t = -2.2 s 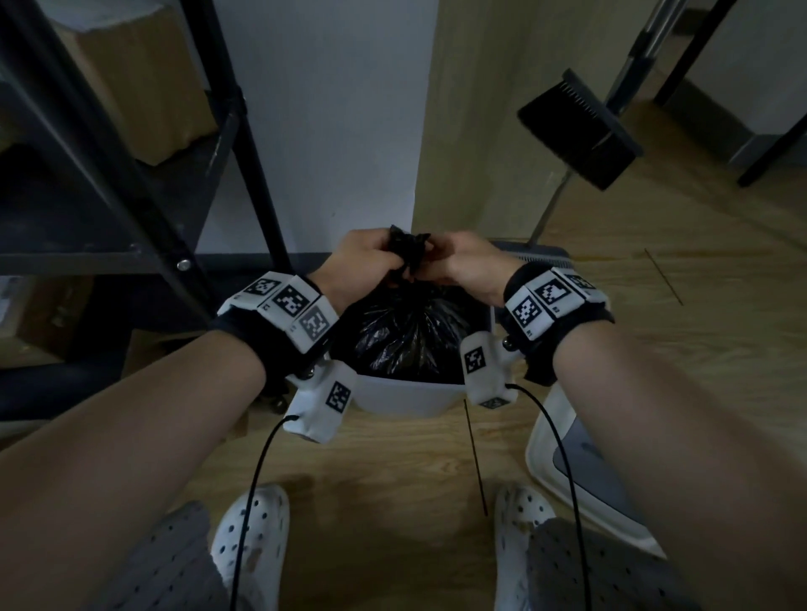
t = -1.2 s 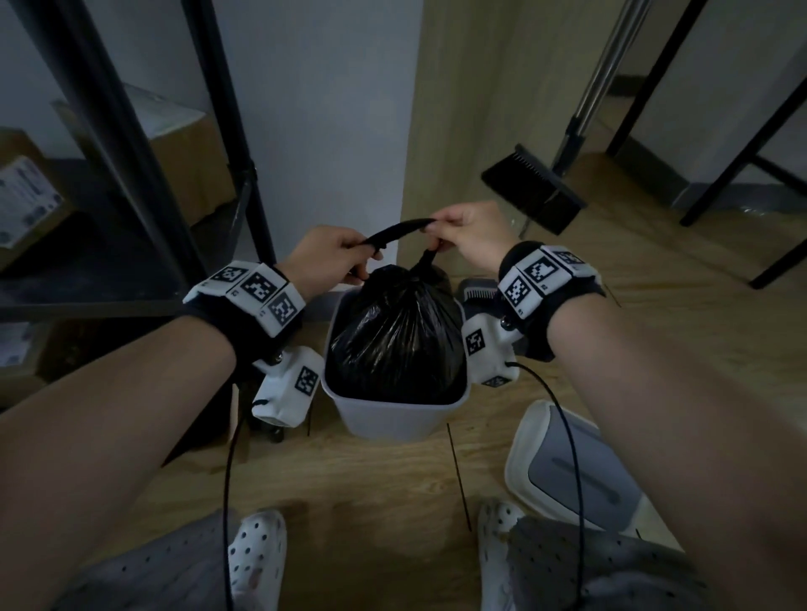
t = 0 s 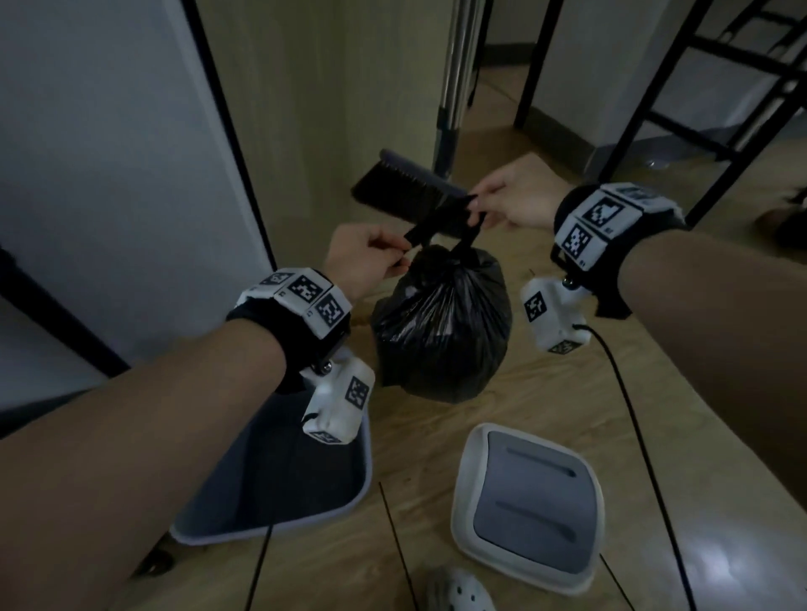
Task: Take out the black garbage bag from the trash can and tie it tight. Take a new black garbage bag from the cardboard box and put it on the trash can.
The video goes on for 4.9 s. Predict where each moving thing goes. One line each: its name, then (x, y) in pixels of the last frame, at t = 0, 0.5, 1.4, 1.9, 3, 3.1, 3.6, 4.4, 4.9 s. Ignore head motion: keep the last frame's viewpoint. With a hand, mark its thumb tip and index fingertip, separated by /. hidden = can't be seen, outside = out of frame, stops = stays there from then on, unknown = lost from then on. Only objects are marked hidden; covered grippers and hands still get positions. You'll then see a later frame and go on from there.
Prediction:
full tied black garbage bag: (444, 324) (433, 363) (433, 360) (408, 405) stops
left hand: (397, 252)/(410, 252) (403, 322)/(414, 310) (397, 306)/(400, 296) (297, 355)/(286, 354) outside outside outside outside outside
right hand: (469, 198)/(463, 207) (459, 285)/(461, 287) (472, 295)/(471, 299) (408, 320)/(417, 321) outside outside outside outside outside

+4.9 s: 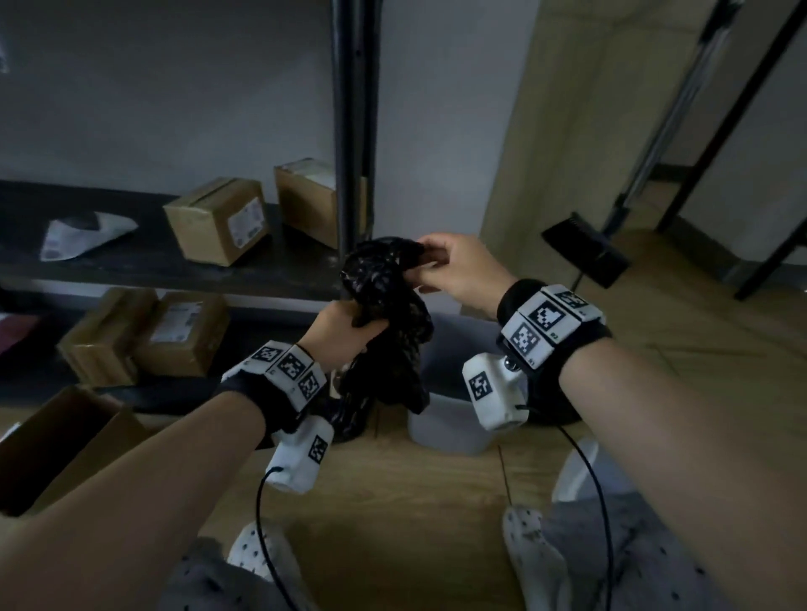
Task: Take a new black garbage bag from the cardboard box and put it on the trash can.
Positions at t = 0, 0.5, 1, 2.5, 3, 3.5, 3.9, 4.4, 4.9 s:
new empty black garbage bag: (385, 330) (457, 314) (485, 305) (502, 302) (517, 327) (487, 334) (466, 344) (484, 352) (491, 371)
left hand: (384, 319)/(379, 324) (445, 276)/(446, 282) (437, 297)/(432, 293) (448, 279)/(456, 289) (524, 323)/(511, 275) (482, 279)/(488, 276) (467, 286)/(465, 281) (423, 245)/(443, 279) (439, 297)/(428, 308)
right hand: (407, 276)/(400, 257) (480, 343)/(481, 338) (559, 283)/(555, 284) (560, 269)/(553, 265) (535, 267)/(536, 272) (530, 302)/(535, 278) (495, 357)/(483, 321) (511, 309)/(518, 309) (543, 382)/(543, 367)

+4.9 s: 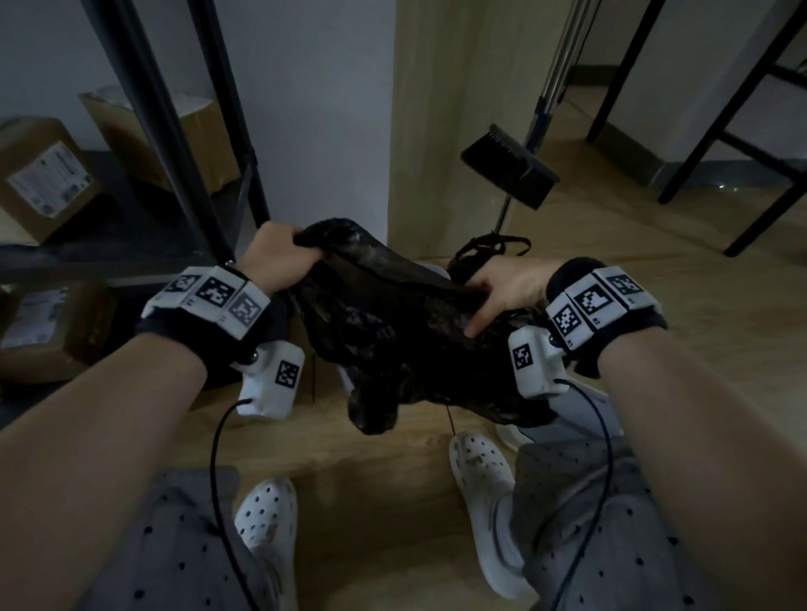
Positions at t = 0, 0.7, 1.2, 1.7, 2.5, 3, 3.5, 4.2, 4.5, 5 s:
new empty black garbage bag: (401, 328) (405, 273) (432, 185) (418, 260) (407, 298) (399, 300) (396, 293) (392, 285) (391, 299) (386, 307)
left hand: (329, 247)/(315, 263) (319, 141)/(320, 137) (336, 58)/(331, 55) (331, 184)/(333, 183) (340, 257)/(343, 247) (331, 264)/(340, 258) (322, 277)/(321, 282) (346, 292)/(357, 286) (329, 328)/(339, 321) (325, 347)/(335, 350)
right hand: (458, 332)/(461, 311) (519, 190)/(512, 192) (544, 45)/(541, 39) (511, 175)/(503, 181) (476, 261)/(477, 265) (461, 265)/(456, 271) (474, 287)/(466, 285) (460, 304)/(456, 305) (463, 339)/(456, 337) (451, 366)/(450, 370)

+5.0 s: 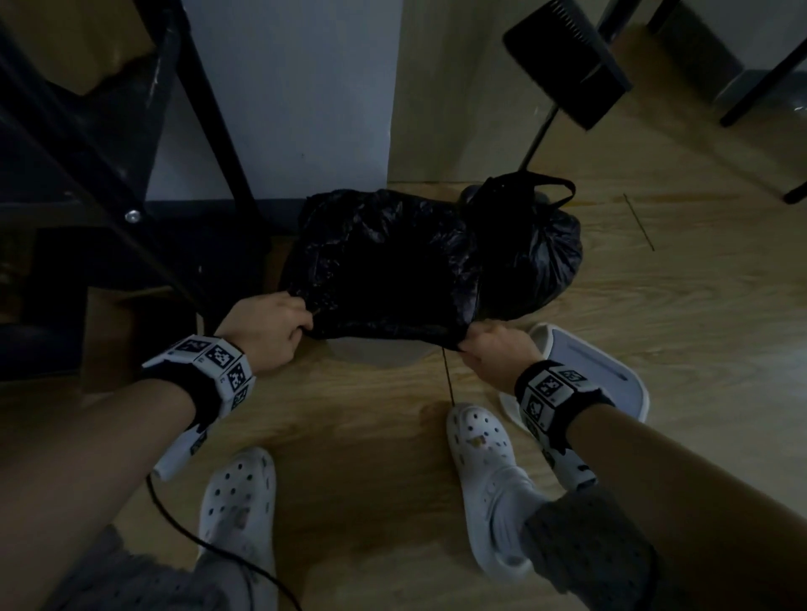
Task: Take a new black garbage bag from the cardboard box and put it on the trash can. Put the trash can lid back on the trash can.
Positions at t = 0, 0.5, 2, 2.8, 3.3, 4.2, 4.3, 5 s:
new empty black garbage bag: (385, 268) (384, 274) (382, 300) (384, 291) (388, 281) (359, 258) stops
gray and white trash can lid: (590, 378) (590, 378) (590, 378) (590, 378) (590, 378) (590, 378) (590, 378) (582, 392)
left hand: (302, 321)/(316, 321) (293, 335)/(309, 332) (313, 212)/(318, 206) (325, 284)/(341, 226) (354, 270)/(357, 245) (568, 370)/(559, 357) (580, 383)/(572, 371) (528, 387)/(518, 360)
right hand: (462, 348)/(460, 349) (482, 351)/(469, 347) (460, 224)/(455, 205) (449, 285)/(446, 243) (453, 277)/(451, 240) (652, 408)/(649, 380) (660, 425)/(661, 400) (616, 425)/(627, 425)

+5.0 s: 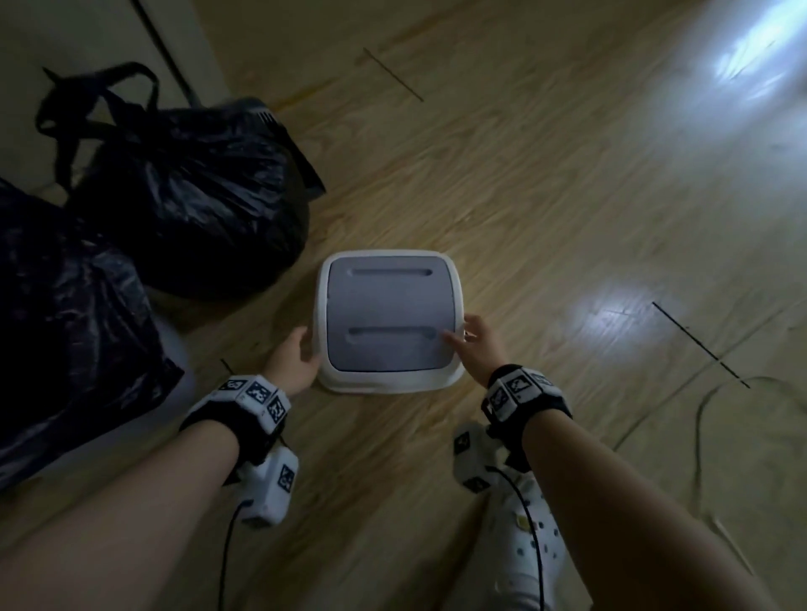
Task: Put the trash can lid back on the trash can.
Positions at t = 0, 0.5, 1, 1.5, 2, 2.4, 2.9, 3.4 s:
gray and white trash can lid: (388, 319) (394, 321) (409, 312) outside outside outside outside outside
left hand: (322, 354)/(305, 325) (331, 357)/(320, 322) (304, 370)/(279, 306) outside outside outside outside outside
right hand: (440, 333)/(460, 319) (455, 352)/(455, 320) (522, 375)/(514, 309) (223, 517)/(184, 318) outside outside/(46, 273) outside/(56, 276) outside/(62, 293)

